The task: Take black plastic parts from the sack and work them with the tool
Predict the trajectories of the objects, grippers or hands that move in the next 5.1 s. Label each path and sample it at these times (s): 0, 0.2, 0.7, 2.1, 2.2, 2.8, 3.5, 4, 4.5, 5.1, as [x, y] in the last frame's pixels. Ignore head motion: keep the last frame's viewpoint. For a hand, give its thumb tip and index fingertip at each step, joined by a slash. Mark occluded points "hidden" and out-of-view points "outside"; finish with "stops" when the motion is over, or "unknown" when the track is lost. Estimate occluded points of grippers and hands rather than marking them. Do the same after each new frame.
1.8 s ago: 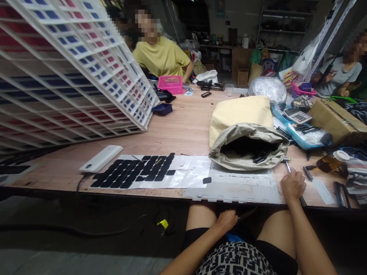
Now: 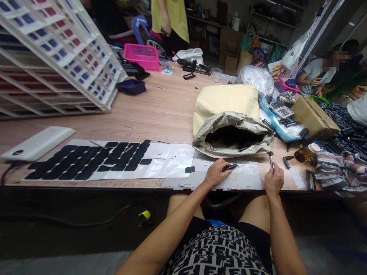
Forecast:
small metal hammer: [272, 164] [262, 174] [239, 180] [273, 164] [273, 163] [273, 164] [273, 164] [242, 176] [242, 176] [276, 166]
black plastic part: [229, 167] [230, 171] [229, 171] [227, 201] hidden hidden hidden hidden hidden hidden
black plastic part: hidden hidden hidden hidden hidden [243, 151] [231, 169] stops
left hand: [230, 170]/[231, 166] [230, 172]/[232, 168] [230, 173]/[233, 169] [225, 203]/[228, 203] [221, 199]/[223, 202] [241, 156]/[240, 155] [230, 172]/[230, 168] stops
right hand: [272, 170]/[273, 163] [264, 180]/[264, 173] [244, 187]/[239, 178] [274, 167]/[275, 162] [274, 168]/[275, 163] [273, 168]/[274, 163] [275, 167]/[274, 163] [247, 182]/[242, 173] [245, 183]/[241, 174] [277, 172]/[277, 165]

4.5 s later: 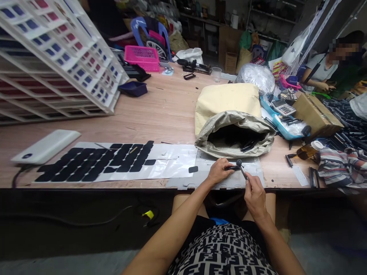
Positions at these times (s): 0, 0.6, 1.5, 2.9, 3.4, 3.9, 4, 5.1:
small metal hammer: [245, 175] [279, 164] [276, 162] [275, 163] [275, 163] [277, 165] [271, 167] [273, 165]
black plastic part: hidden hidden hidden hidden [234, 153] [230, 167] stops
left hand: [232, 170]/[234, 166] [233, 170]/[234, 167] [224, 200]/[227, 197] [235, 148]/[236, 144] [235, 154]/[238, 150] [231, 171]/[233, 164] [231, 171]/[233, 163] [231, 171]/[233, 169]
right hand: [249, 181]/[244, 172] [280, 170]/[280, 163] [276, 166]/[277, 161] [275, 167]/[277, 162] [275, 168]/[277, 162] [277, 172]/[278, 164] [271, 174]/[271, 166] [275, 173]/[274, 166]

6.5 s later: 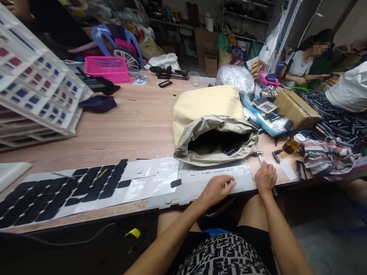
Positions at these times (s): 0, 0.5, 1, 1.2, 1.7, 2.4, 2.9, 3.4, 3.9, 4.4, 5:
small metal hammer: [261, 162] [262, 163] [262, 163] [262, 163] [262, 163] [232, 185] [232, 184] [265, 164] [263, 162] stops
black plastic part: hidden hidden [230, 161] [222, 179] [219, 179] [220, 176] [220, 176] [220, 177] [220, 207] hidden hidden
left hand: [234, 182]/[236, 183] [236, 147]/[234, 145] [234, 163]/[233, 160] [224, 180]/[223, 178] [221, 179]/[222, 176] [221, 179]/[223, 175] [221, 179]/[223, 175] [220, 179]/[222, 175] [215, 209]/[220, 204] unknown
right hand: [263, 168]/[264, 163] [263, 170]/[264, 164] [263, 170]/[264, 164] [263, 169]/[264, 164] [264, 169]/[264, 163] [236, 191]/[232, 183] [237, 191]/[233, 183] [267, 169]/[266, 163] stops

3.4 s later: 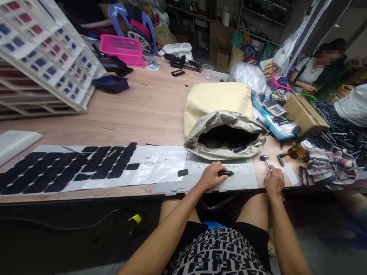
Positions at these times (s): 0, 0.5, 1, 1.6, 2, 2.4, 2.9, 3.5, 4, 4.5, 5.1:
small metal hammer: [269, 167] [267, 164] [268, 164] [268, 163] [267, 164] [267, 165] [263, 177] [237, 180] [238, 180] [272, 165] [269, 163]
black plastic part: [225, 173] [223, 202] hidden hidden hidden hidden hidden hidden hidden hidden hidden
black plastic part: hidden hidden hidden hidden [223, 144] [228, 172] [228, 174] [226, 170] [225, 170] [227, 171] [219, 203]
left hand: [225, 175]/[227, 172] [218, 203]/[224, 199] unknown
right hand: [271, 171]/[270, 166] [270, 170]/[270, 164] [269, 170]/[270, 165] [269, 169]/[270, 164] [268, 171]/[269, 165] [270, 170]/[269, 165] [264, 184]/[263, 176] [241, 187]/[237, 177] [242, 185]/[238, 177] [272, 171]/[272, 164] [269, 170]/[270, 164]

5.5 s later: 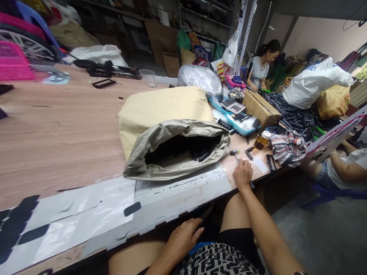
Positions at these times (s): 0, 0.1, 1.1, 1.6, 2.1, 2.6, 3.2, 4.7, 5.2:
small metal hammer: [238, 160] [239, 159] [238, 160] [238, 160] [239, 160] [218, 181] [209, 189] [236, 157] [236, 158]
left hand: [201, 227]/[203, 224] [202, 203]/[204, 203] [190, 151]/[187, 149] [187, 150]/[181, 150] [200, 184]/[200, 179] [197, 186]/[196, 181] [197, 185]/[196, 181] unknown
right hand: [240, 166]/[240, 160] [240, 166]/[240, 160] [240, 166]/[240, 160] [239, 166]/[240, 160] [240, 164]/[240, 159] [223, 186]/[220, 178] [216, 194]/[209, 186] [238, 163]/[237, 157] [238, 163]/[237, 158]

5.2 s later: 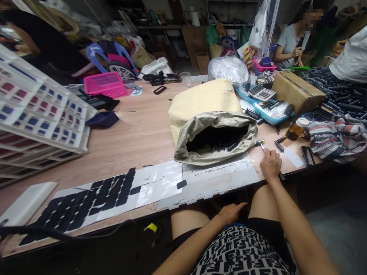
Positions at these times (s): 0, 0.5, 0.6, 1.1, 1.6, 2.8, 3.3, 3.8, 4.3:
small metal hammer: [265, 150] [265, 150] [264, 151] [265, 150] [264, 150] [236, 177] [268, 150] stops
black plastic part: hidden hidden hidden hidden [223, 174] [223, 174] [228, 185] hidden hidden
right hand: [267, 156]/[266, 150] [266, 156]/[266, 150] [266, 156]/[266, 150] [266, 156]/[266, 150] [266, 154]/[266, 149] [243, 182]/[237, 176] [271, 154]/[270, 149] stops

